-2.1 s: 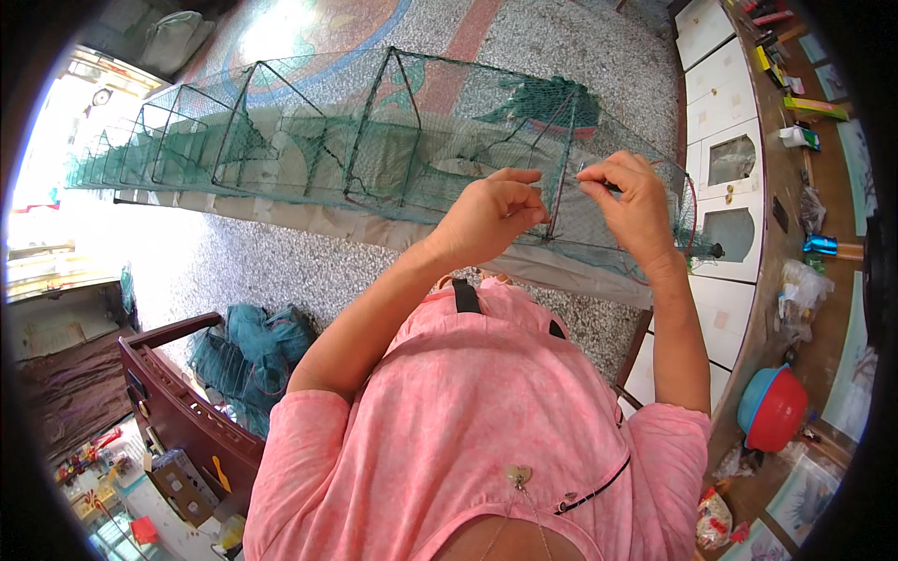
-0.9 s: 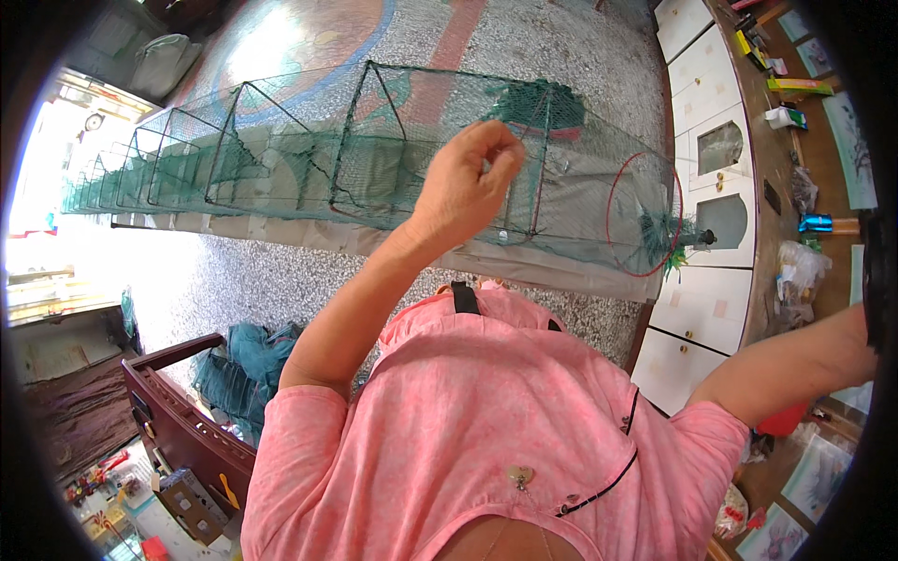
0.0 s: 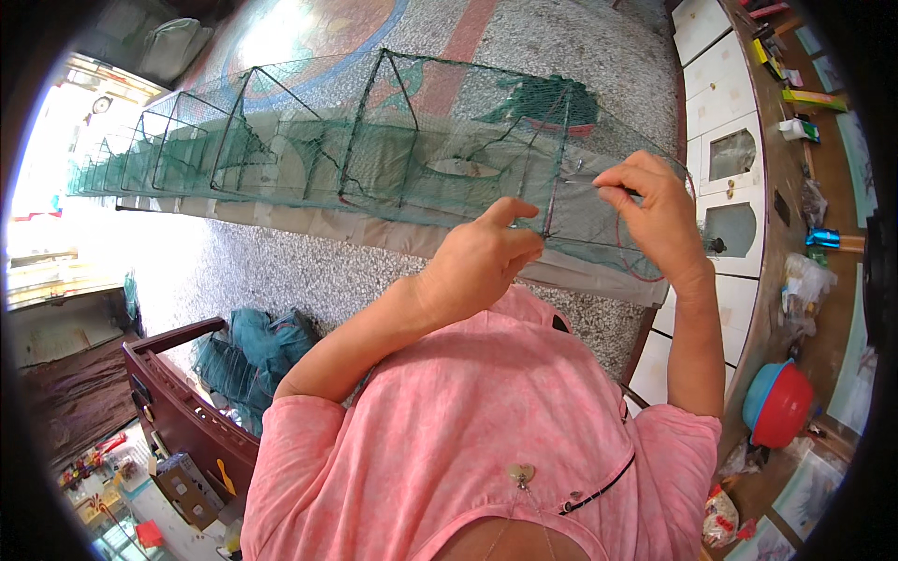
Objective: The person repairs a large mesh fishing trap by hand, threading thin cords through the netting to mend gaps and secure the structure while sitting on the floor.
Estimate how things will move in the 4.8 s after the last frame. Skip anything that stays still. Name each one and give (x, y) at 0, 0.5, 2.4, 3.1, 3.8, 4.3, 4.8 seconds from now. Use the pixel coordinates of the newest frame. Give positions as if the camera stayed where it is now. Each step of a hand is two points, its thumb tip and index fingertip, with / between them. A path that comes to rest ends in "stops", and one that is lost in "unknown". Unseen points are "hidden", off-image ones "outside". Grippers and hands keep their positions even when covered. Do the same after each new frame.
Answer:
netting needle wound with dark green twine: (617, 188) (588, 190) hidden (585, 200) (486, 181) hidden hidden
left hand: (528, 254)/(535, 249) (535, 237)/(539, 241) (530, 249)/(541, 242) (521, 237)/(532, 240) (526, 236)/(527, 235) (559, 204)/(567, 169) (529, 239)/(543, 238)
right hand: (608, 191)/(607, 183) (577, 193)/(579, 187) (759, 138)/(754, 127) (577, 202)/(579, 193) (462, 165)/(472, 160) unknown

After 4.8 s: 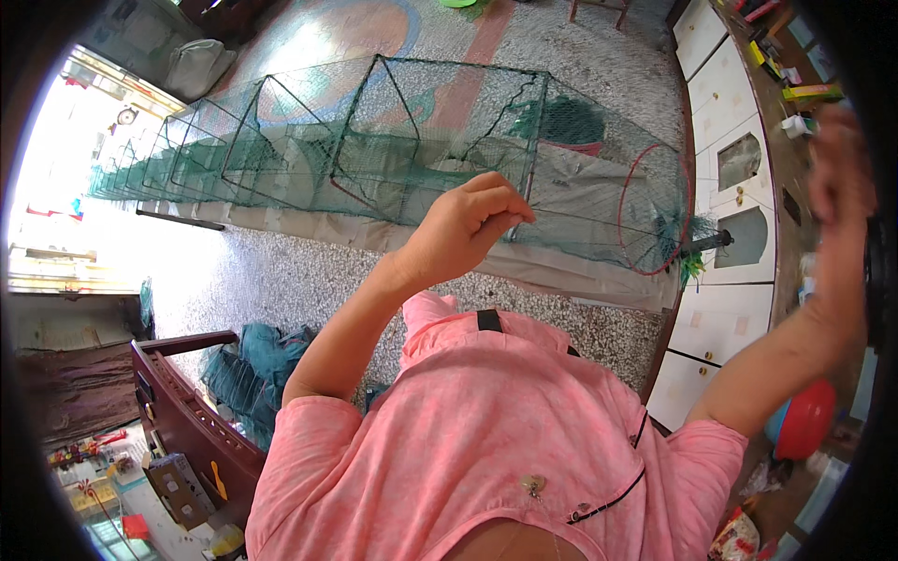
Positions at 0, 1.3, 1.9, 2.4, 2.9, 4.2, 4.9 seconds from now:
netting needle wound with dark green twine: hidden (521, 187) hidden hidden hidden (504, 202) hidden
left hand: (511, 218)/(524, 215) (503, 220)/(507, 216) (501, 217)/(503, 193) (503, 216)/(499, 178) (498, 223)/(511, 219) (500, 230)/(507, 221) (508, 205)/(500, 169)
right hand: (786, 129)/(774, 112) (508, 189)/(517, 180) outside unknown

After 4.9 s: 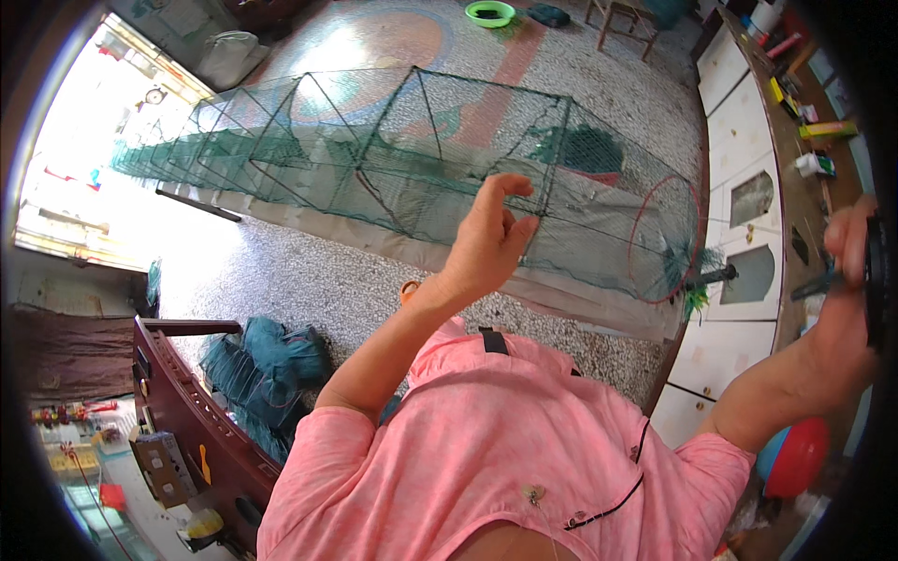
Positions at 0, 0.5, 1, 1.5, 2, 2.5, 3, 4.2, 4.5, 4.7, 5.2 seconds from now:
netting needle wound with dark green twine: hidden hidden (808, 326) (590, 267) (584, 258) (557, 245) (526, 222) (758, 284) (817, 310) (625, 198) (574, 208)
left hand: (526, 223)/(522, 187) (533, 224)/(527, 188) (530, 250)/(541, 244) (501, 239)/(515, 233) (508, 234)/(524, 231) (518, 232)/(523, 231) (516, 239)/(522, 234) (525, 226)/(517, 193) (538, 250)/(549, 242) (521, 258)/(532, 253) (516, 252)/(528, 241)

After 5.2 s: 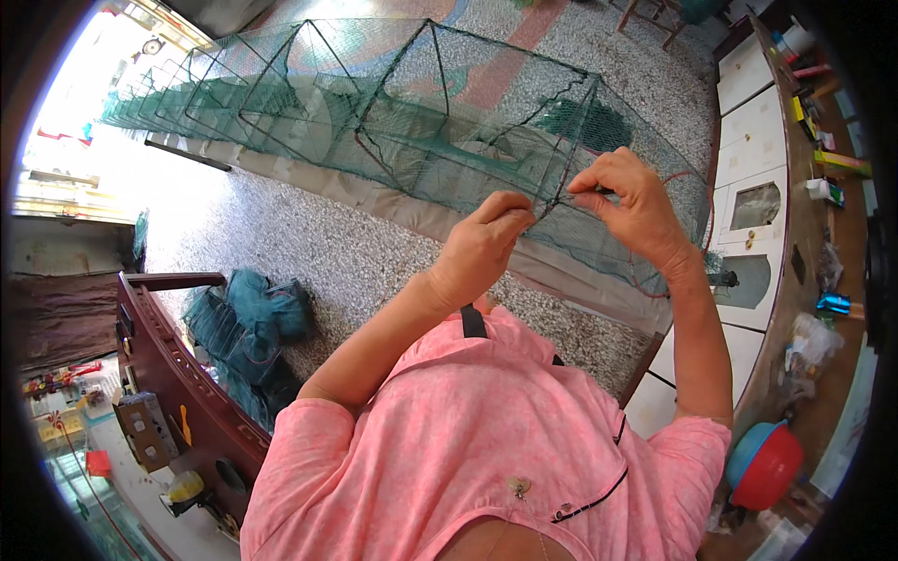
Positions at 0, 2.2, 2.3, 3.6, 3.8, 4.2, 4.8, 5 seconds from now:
netting needle wound with dark green twine: (589, 192) (560, 157) (559, 158) (676, 64) (689, 43) (556, 152) (538, 177) (517, 226)
left hand: (521, 229)/(536, 219) (508, 226)/(521, 234) (508, 226)/(521, 235) (546, 228)/(548, 220) (524, 215)/(530, 219) (478, 210)/(492, 217) (486, 229)/(499, 235) (483, 234)/(494, 241)
right hand: (587, 198)/(585, 191) (562, 164)/(562, 159) (561, 164)/(561, 160) (712, 7)/(716, 26) (735, 5)/(733, 26) (563, 151)/(563, 146) (546, 184)/(538, 175) (529, 227)/(518, 215)

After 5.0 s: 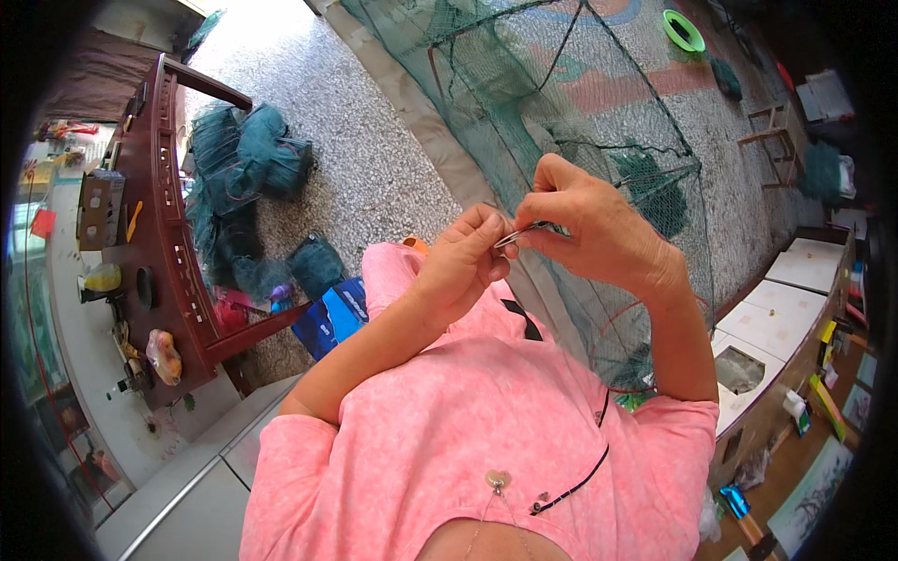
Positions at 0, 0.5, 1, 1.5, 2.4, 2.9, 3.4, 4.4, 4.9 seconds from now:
netting needle wound with dark green twine: (530, 230) (636, 249) (798, 222) (596, 182) (503, 235) (748, 185) (743, 187) (503, 191) (519, 137)
left hand: (494, 214)/(499, 227) (554, 265)/(567, 226) (528, 193)/(533, 206) (485, 168)/(491, 188) (517, 220)/(510, 197) (522, 196)/(527, 198) (486, 161)/(493, 176) (468, 173)/(472, 185) (529, 209)/(530, 167)
right hand: (541, 239)/(538, 221) (632, 255)/(628, 222) (806, 226)/(805, 204) (599, 189)/(595, 182) (493, 239)/(494, 226) (746, 199)/(749, 169) (734, 132)/(725, 127) (517, 196)/(522, 186) (507, 114)/(518, 117)

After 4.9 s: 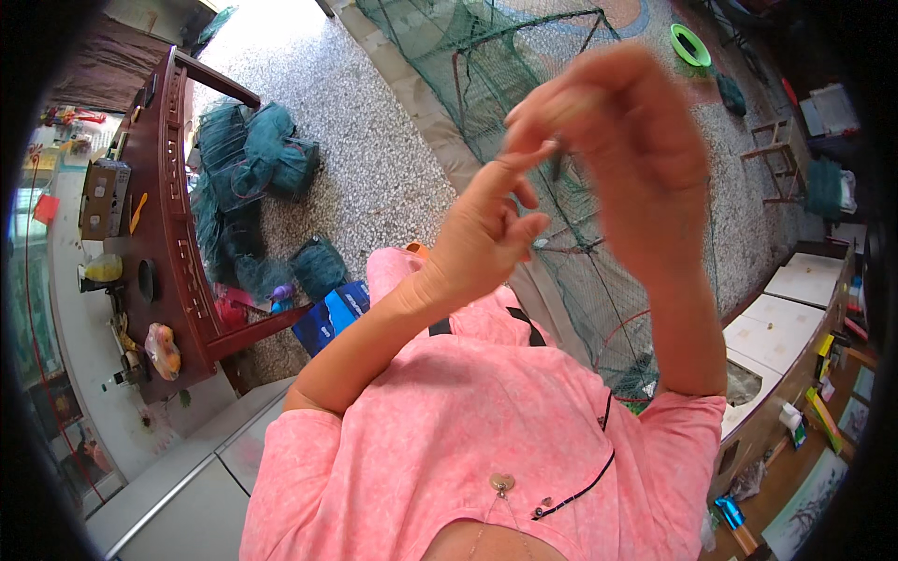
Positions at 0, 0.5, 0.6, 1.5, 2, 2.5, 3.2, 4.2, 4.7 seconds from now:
netting needle wound with dark green twine: (553, 149) (540, 162) (538, 164) (527, 175) (536, 150) (815, 136) (580, 149) (496, 166) (771, 19)
left hand: (545, 218)/(548, 177) (494, 146)/(504, 162) (476, 136)/(485, 151) (470, 164)/(475, 174) (535, 213)/(536, 172) (492, 146)/(502, 162) (460, 142)/(468, 155) (510, 153)/(506, 151) (529, 140)/(533, 137)

